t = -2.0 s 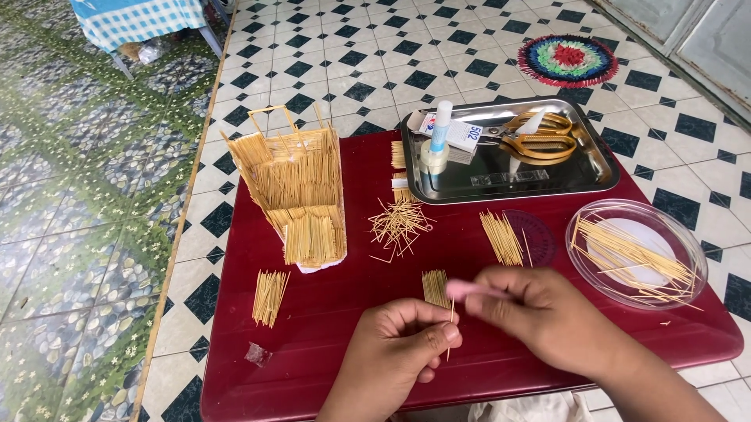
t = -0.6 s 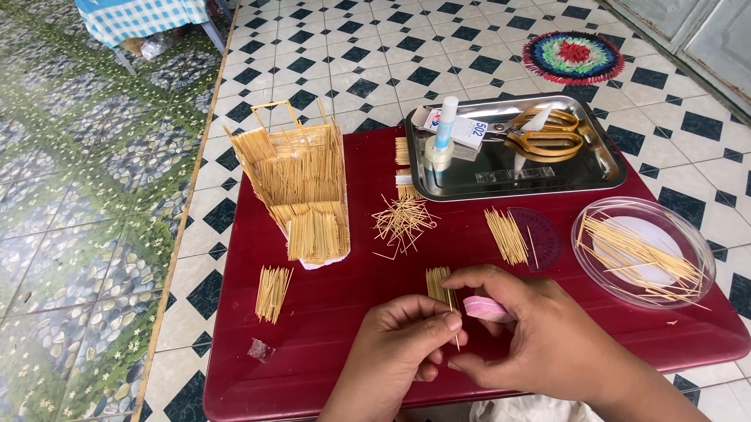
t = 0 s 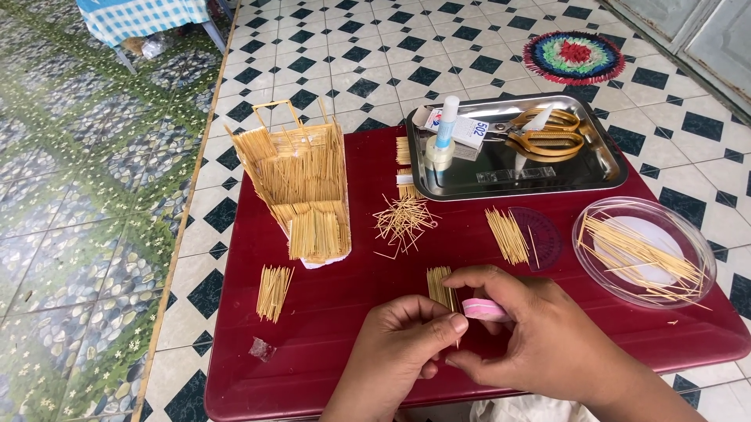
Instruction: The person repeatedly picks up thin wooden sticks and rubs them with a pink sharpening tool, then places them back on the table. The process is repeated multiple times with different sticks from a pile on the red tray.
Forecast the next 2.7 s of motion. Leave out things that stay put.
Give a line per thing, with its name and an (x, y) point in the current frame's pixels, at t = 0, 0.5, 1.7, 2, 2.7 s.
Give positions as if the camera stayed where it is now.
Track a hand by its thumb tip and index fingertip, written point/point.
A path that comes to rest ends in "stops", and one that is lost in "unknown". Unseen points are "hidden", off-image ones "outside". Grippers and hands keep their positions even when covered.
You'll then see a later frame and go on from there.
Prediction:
pink sharpening tool: (485, 311) (485, 311) (501, 278) (487, 296) (491, 277)
left hand: (464, 320)/(460, 328) (459, 315)/(465, 326) (425, 302)/(434, 291) (422, 305)/(438, 296) (428, 306)/(440, 291)
right hand: (455, 360)/(443, 287) (454, 361)/(444, 285) (487, 295)/(470, 264) (482, 310)/(469, 303) (497, 276)/(468, 288)

